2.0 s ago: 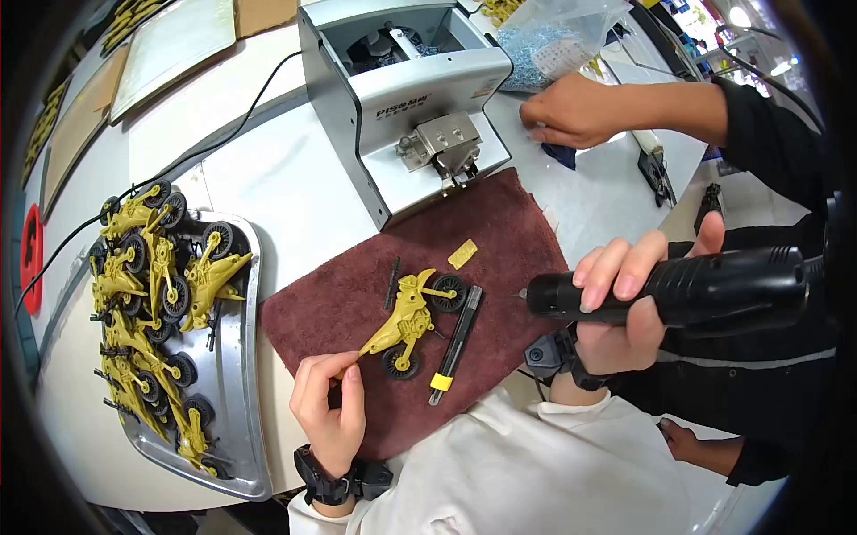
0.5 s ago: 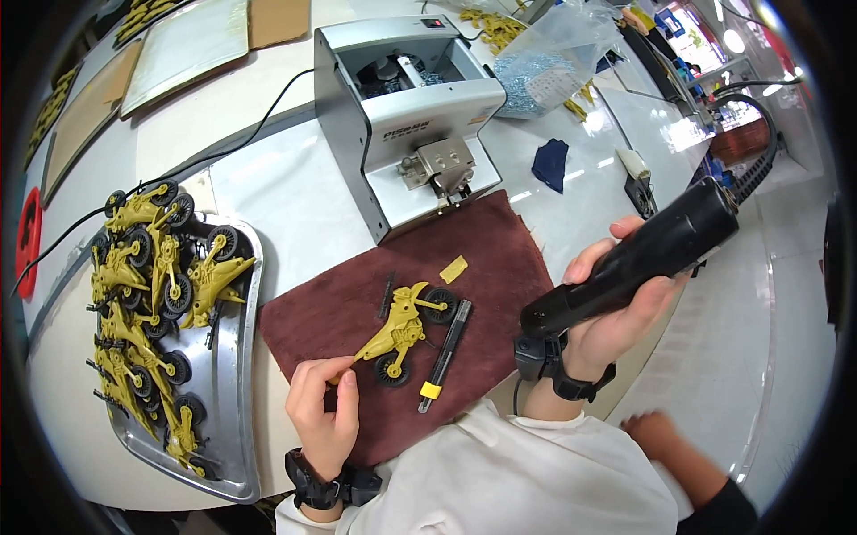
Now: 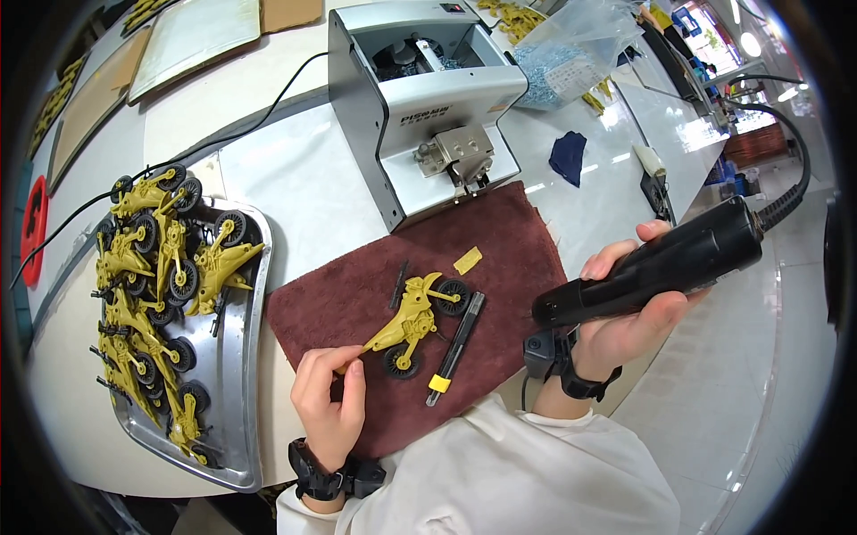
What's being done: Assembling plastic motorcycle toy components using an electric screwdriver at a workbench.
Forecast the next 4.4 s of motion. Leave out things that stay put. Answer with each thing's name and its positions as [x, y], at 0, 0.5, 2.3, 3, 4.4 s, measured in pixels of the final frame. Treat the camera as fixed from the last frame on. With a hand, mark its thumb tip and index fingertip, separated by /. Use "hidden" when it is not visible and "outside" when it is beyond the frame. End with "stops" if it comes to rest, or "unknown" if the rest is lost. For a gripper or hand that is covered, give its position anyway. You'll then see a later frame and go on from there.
black electric screwdriver: [652, 266] [650, 267] [627, 274] [635, 302] [561, 286]
left hand: [353, 364]/[355, 352] [354, 362]/[356, 352] [671, 532]/[691, 515] unknown
right hand: [695, 303]/[713, 228] [682, 309]/[708, 236] [576, 285]/[623, 240] [599, 313]/[623, 243] [516, 314]/[573, 216]

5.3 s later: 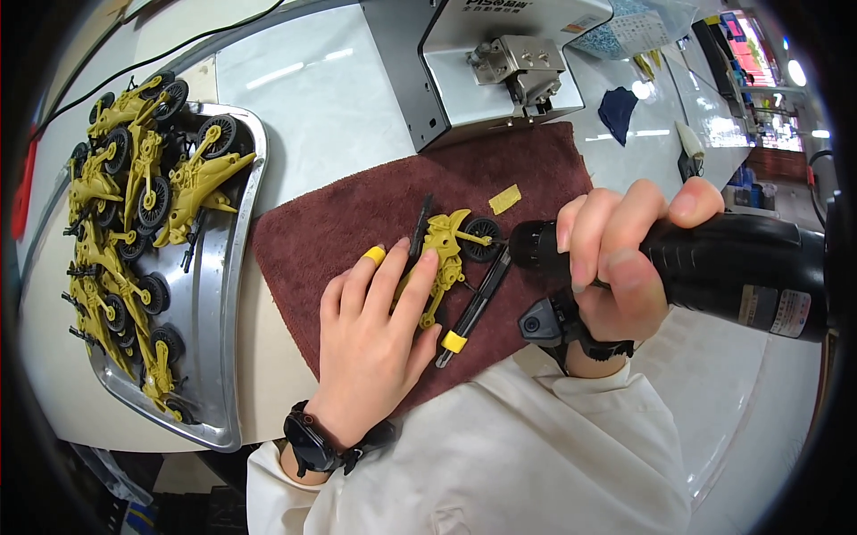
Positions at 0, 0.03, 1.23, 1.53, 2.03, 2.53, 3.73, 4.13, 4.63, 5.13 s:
black electric screwdriver: [669, 263] [670, 264] [666, 264] [658, 272] [669, 270] [703, 199] [711, 212] [693, 286] [695, 200] [694, 218]
yellow toy motorcycle: [439, 261] [439, 261] [437, 255] [436, 255] [434, 256] [431, 258] [415, 245] stops
left hand: [422, 330]/[433, 256] [422, 331]/[432, 256] [409, 326]/[424, 253] [409, 323]/[424, 252] [415, 314]/[423, 250] [405, 304]/[414, 250] [428, 319]/[407, 255] [438, 323]/[445, 301] outside [430, 148]/[342, 29]
right hand: [602, 264]/[689, 193] [601, 266]/[688, 192] [730, 361]/[722, 211] [659, 355]/[689, 252] [684, 339]/[709, 232] [814, 263]/[803, 168] [823, 266]/[814, 173] [795, 330]/[798, 233] [686, 199]/[703, 139] [619, 225]/[669, 157]

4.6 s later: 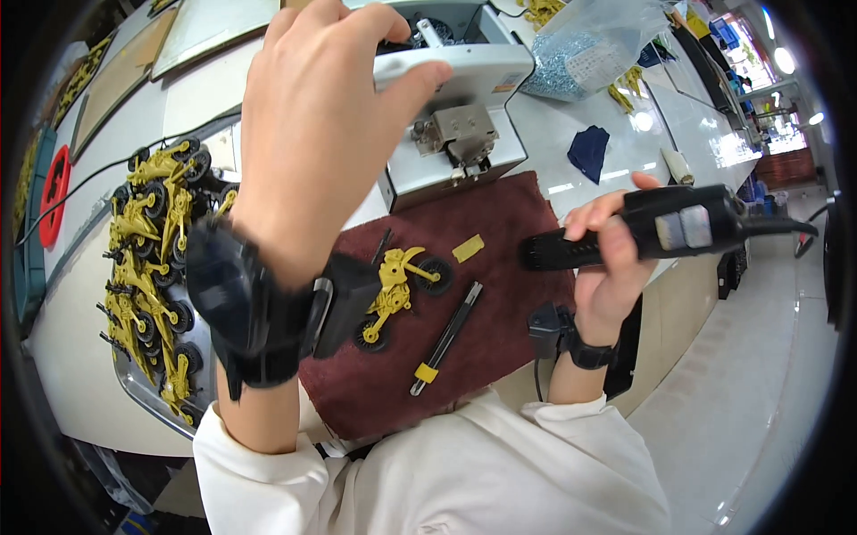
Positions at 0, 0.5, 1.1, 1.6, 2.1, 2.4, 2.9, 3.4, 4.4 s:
black electric screwdriver: [632, 229] [641, 246] [683, 262] [690, 250] [697, 279] [666, 132] [586, 65] [571, 321] [533, 286]
yellow toy motorcycle: [391, 289] [391, 289] [391, 289] [391, 289] [419, 275] [418, 275] [418, 274] [413, 276] [410, 273]
left hand: [411, 73]/[385, 43] [392, 213]/[324, 121] [418, 167]/[390, 104] [365, 303]/[325, 197] [400, 345]/[392, 273] [389, 328]/[387, 275] [384, 313]/[389, 282] stops
right hand: [616, 229]/[641, 167] [561, 263]/[608, 192] [668, 266]/[691, 220] [679, 257]/[695, 214] [722, 293]/[727, 215] [636, 95]/[648, 30] [531, 52]/[526, 59] [533, 357]/[652, 200] [494, 295]/[590, 168]

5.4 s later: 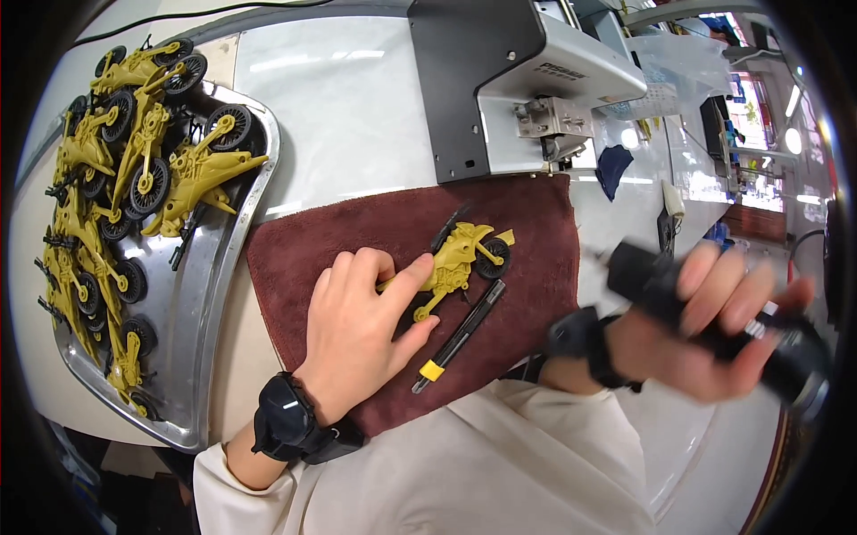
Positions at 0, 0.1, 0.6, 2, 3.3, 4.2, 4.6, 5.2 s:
black electric screwdriver: [714, 318] [726, 214] [697, 289] [657, 237] [584, 263] [606, 222] stops
yellow toy motorcycle: [451, 263] [448, 263] [451, 264] [436, 263] [380, 289] hidden hidden hidden
left hand: [420, 322]/[429, 261] [420, 324]/[427, 261] [419, 334]/[427, 264] [419, 330]/[420, 263] [378, 320]/[372, 274] [258, 448]/[233, 416] [217, 392]/[213, 373] [221, 379]/[205, 362]
right hand: [766, 364]/[813, 265] [785, 216]/[777, 163] [730, 298]/[769, 182] [518, 220]/[593, 149] [589, 252]/[590, 246] [442, 376]/[451, 368] [489, 341]/[475, 324] [495, 362]/[489, 343]

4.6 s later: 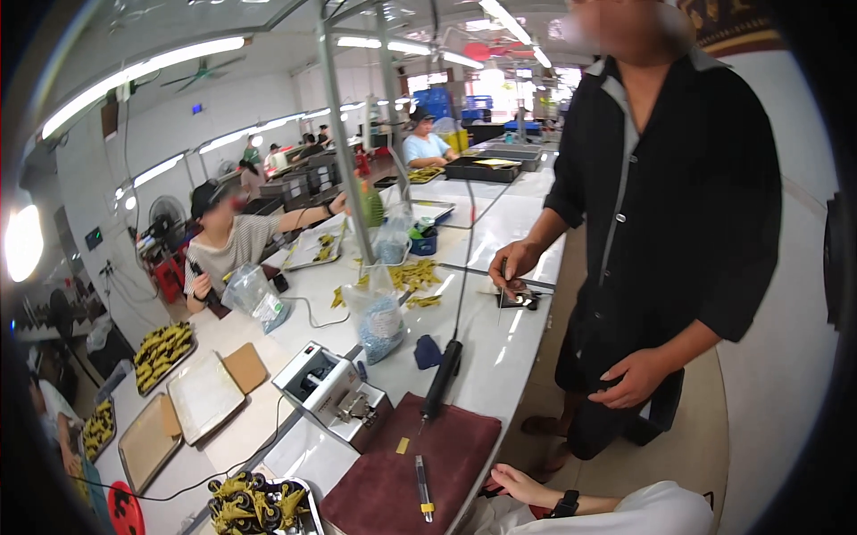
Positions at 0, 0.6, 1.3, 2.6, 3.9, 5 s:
right hand: [494, 473]/[488, 474] [502, 476]/[499, 473] [532, 517]/[521, 504] outside outside outside

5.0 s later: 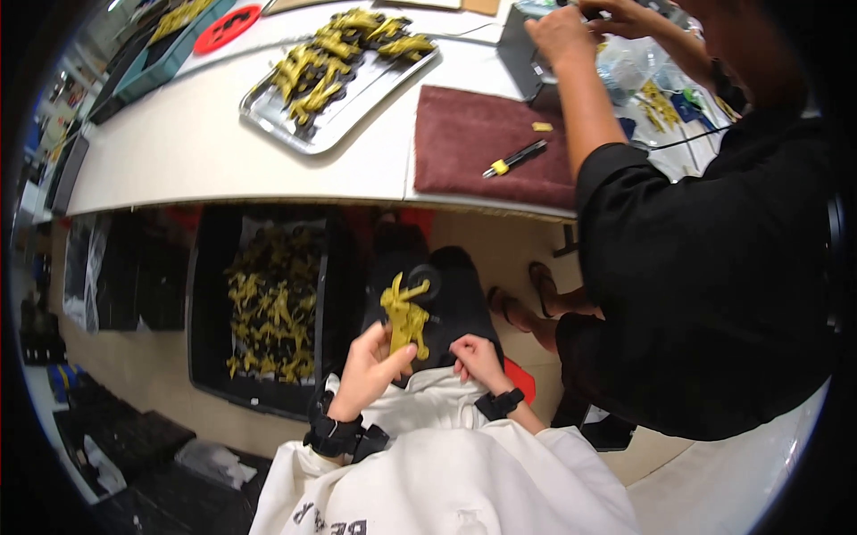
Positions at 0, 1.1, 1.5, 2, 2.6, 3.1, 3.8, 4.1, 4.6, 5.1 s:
yellow toy motorcycle: [406, 316] [361, 344] [380, 340] [359, 339] hidden hidden hidden hidden hidden hidden
left hand: [415, 348]/[412, 331] [346, 364]/[328, 323] [376, 340]/[350, 299] [353, 350]/[334, 312] [208, 384]/[214, 352] [208, 391]/[213, 364] [192, 401]/[194, 379] [188, 404]/[189, 383] [183, 408]/[183, 388] [180, 410]/[180, 390]

